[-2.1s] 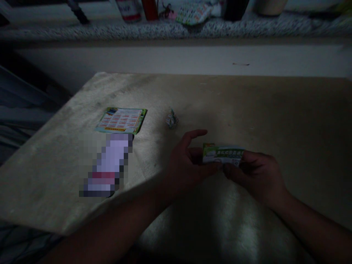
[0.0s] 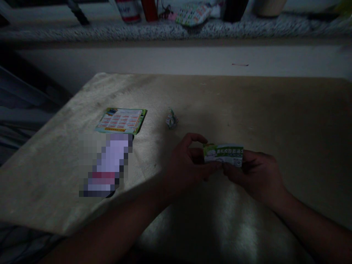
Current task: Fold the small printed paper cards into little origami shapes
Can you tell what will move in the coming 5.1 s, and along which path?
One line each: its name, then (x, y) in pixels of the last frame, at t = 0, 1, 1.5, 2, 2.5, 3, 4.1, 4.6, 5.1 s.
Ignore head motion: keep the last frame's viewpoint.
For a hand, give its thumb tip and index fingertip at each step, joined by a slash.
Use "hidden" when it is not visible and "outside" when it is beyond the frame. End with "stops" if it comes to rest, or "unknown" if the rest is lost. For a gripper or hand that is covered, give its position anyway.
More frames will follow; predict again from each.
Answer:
green and white printed paper card: (223, 154) (226, 155) (229, 154) (233, 151) (233, 151) (231, 159) (221, 155) (214, 160) (214, 165)
left hand: (227, 167)/(205, 145) (224, 166)/(205, 145) (223, 165)/(202, 144) (220, 164)/(199, 143) (217, 164)/(191, 156) (217, 165)/(208, 133) (214, 170)/(219, 169) (203, 167)/(209, 168) (203, 172)/(212, 170)
right hand: (222, 167)/(219, 161) (223, 167)/(221, 164) (222, 166)/(223, 168) (224, 164)/(226, 166) (226, 165)/(228, 167) (225, 167)/(227, 175) (229, 154)/(233, 164) (220, 164)/(229, 167) (224, 168)/(220, 159)

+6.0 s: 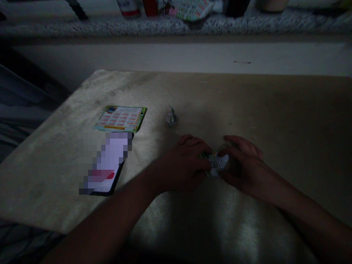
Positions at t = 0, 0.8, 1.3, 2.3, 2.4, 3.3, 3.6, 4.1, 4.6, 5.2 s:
left hand: (206, 173)/(213, 171) (211, 161)/(207, 161) stops
right hand: (224, 170)/(220, 158) (223, 170)/(220, 157) (223, 171)/(219, 158) (224, 171)/(219, 159) (223, 170)/(219, 159) (222, 171)/(220, 159) (221, 170)/(219, 159) (222, 170)/(220, 159) (222, 170)/(220, 159) (222, 174)/(215, 164)

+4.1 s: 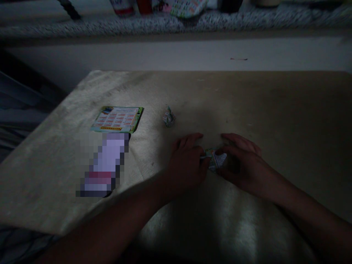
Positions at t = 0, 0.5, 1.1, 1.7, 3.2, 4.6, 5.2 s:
left hand: (208, 160)/(203, 160) (208, 160)/(203, 160) (208, 159)/(204, 160) (208, 159)/(204, 160) (214, 170)/(211, 159) (193, 158)/(192, 155) (206, 167)/(204, 162)
right hand: (220, 168)/(217, 157) (220, 168)/(218, 157) (220, 171)/(213, 162) (219, 174)/(212, 166) (222, 172)/(209, 161) stops

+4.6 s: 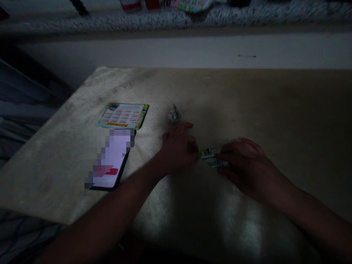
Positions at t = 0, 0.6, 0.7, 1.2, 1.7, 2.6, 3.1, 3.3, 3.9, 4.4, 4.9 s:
green and white printed paper card: (213, 157) (215, 157) (216, 158) (217, 159) (213, 158) (221, 160) (222, 162) (223, 160) (225, 154) (222, 163) (219, 161)
left hand: (197, 156)/(197, 153) (211, 166)/(208, 160) (215, 169)/(211, 161) (228, 172)/(215, 161) (202, 159)/(196, 155) (221, 167)/(218, 163) (221, 172)/(218, 160) (221, 168)/(218, 160) (223, 159)/(223, 156) (222, 156)/(222, 157) (217, 150)/(217, 151)
right hand: (222, 167)/(215, 159) (222, 168)/(216, 161) (223, 168)/(216, 162) (230, 169)/(214, 159) (229, 168)/(215, 158) (229, 170)/(218, 160) (226, 171)/(219, 158) (227, 171)/(219, 158) (228, 160)/(226, 158) (231, 155)/(229, 161) (235, 154)/(236, 162)

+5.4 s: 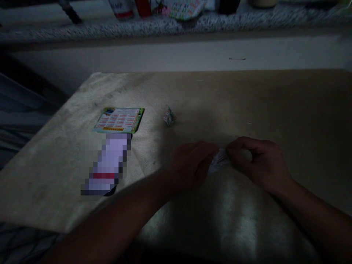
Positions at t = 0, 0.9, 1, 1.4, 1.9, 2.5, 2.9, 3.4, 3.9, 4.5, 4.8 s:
green and white printed paper card: (217, 160) (221, 160) (221, 159) (216, 151) (218, 163) (213, 164) stops
left hand: (214, 156)/(218, 155) (220, 160)/(218, 162) (218, 160)/(215, 164) (200, 148)/(194, 154) (214, 179)/(215, 156) (212, 176)/(210, 162) (212, 175)/(209, 162) (213, 173)/(207, 166) (210, 167)/(208, 165) (206, 164)/(205, 164) (206, 162)/(203, 162)
right hand: (229, 151)/(229, 157) (226, 156)/(224, 156) (225, 158)/(224, 158) (234, 154)/(232, 154) (220, 151)/(219, 153) (220, 176)/(215, 169) (219, 175)/(216, 169) (221, 170)/(216, 170) (222, 166)/(218, 162) (223, 167)/(222, 169) (223, 164)/(224, 165)

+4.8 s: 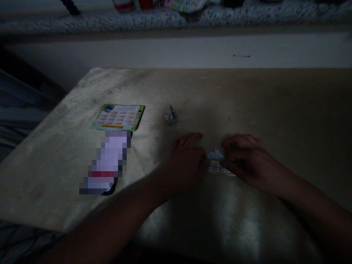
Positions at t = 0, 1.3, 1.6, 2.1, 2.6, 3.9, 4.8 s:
green and white printed paper card: (216, 163) (215, 160) (216, 160) (216, 163) (216, 163) (219, 155) (220, 156)
left hand: (208, 162)/(204, 162) (212, 164)/(204, 161) (212, 166)/(204, 162) (199, 164)/(195, 162) (195, 163)/(198, 157) (216, 158)/(215, 156) (217, 162)/(214, 157)
right hand: (225, 164)/(226, 166) (217, 163)/(227, 165) (218, 162)/(226, 165) (229, 164)/(234, 165) (235, 163)/(235, 159) (223, 159)/(224, 157) (225, 160)/(223, 162)

